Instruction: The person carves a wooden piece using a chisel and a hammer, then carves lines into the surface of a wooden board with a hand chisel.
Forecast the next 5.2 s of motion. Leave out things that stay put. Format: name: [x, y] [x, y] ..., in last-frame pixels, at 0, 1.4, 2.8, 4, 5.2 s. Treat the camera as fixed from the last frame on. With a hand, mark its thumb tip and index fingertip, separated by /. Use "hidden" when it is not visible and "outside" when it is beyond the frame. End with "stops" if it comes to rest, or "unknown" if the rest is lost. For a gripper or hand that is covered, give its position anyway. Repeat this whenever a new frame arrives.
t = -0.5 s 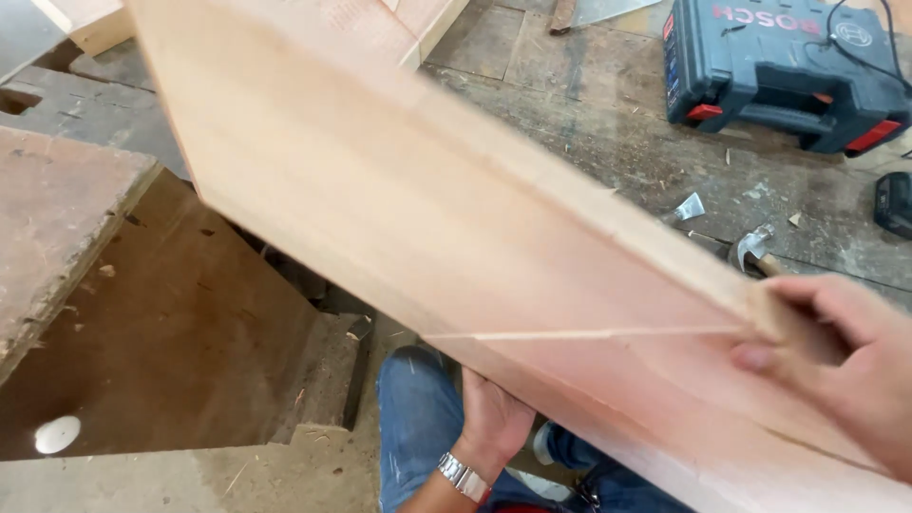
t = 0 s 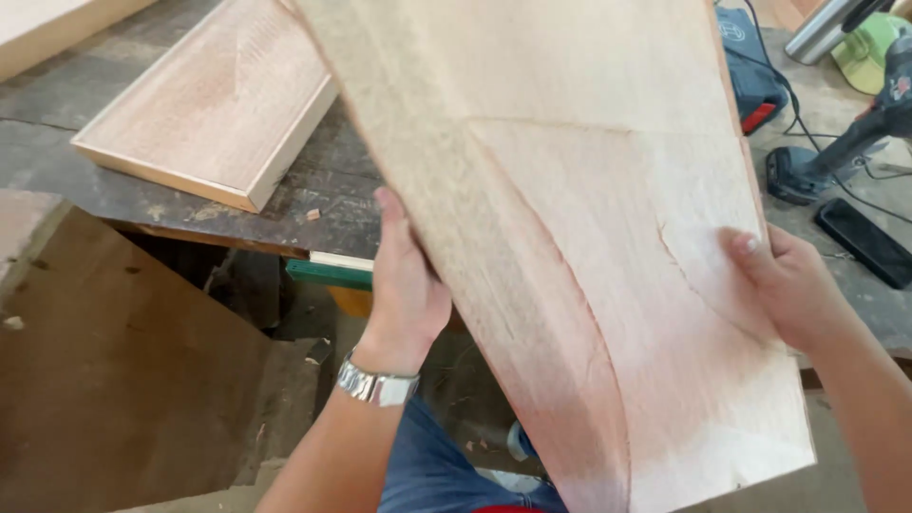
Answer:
long plywood board: [563, 185] [460, 219] [415, 183] [414, 203] [427, 221]
wood-handled chisel: hidden [619, 196] [397, 81] [406, 107] [430, 190]
left hand: [379, 191]/[444, 167] [364, 265]/[387, 272] [375, 185]/[329, 157] [361, 187]/[323, 160] [357, 195]/[320, 170]
right hand: [734, 237]/[718, 237] [607, 226]/[591, 205] [418, 22]/[414, 35] [437, 65]/[433, 71] [471, 158]/[467, 155]

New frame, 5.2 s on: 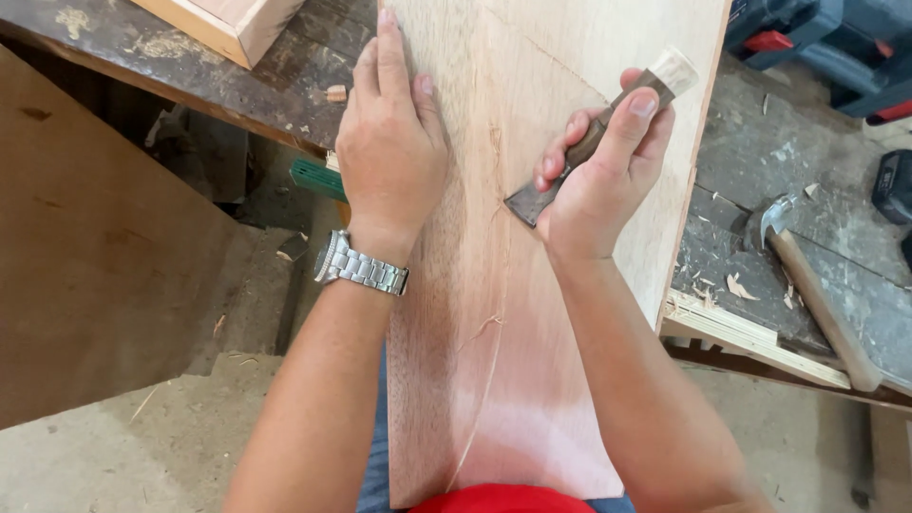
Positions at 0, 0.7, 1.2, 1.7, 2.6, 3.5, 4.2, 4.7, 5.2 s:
long plywood board: [520, 157] [515, 185] [508, 198] [508, 208] [520, 236] [592, 138] [544, 217] [585, 241] [569, 252]
wood-handled chisel: [598, 135] [654, 224] [594, 258] [591, 258] [551, 406] [605, 223] [652, 506] [654, 493] [651, 491]
left hand: [424, 76]/[380, 11] [518, 375]/[499, 308] [383, 379]/[364, 350] [386, 378]/[364, 346] [406, 380]/[379, 342] [577, 149]/[616, 86] [596, 413]/[590, 383] [620, 420]/[602, 324] [612, 416]/[596, 327]
right hand: [655, 94]/[626, 79] [719, 204]/[657, 196] [616, 220]/[596, 243] [605, 221]/[590, 244] [575, 364]/[556, 378] [544, 274]/[596, 220] outside/[632, 469] outside/[639, 474] outside/[636, 472]

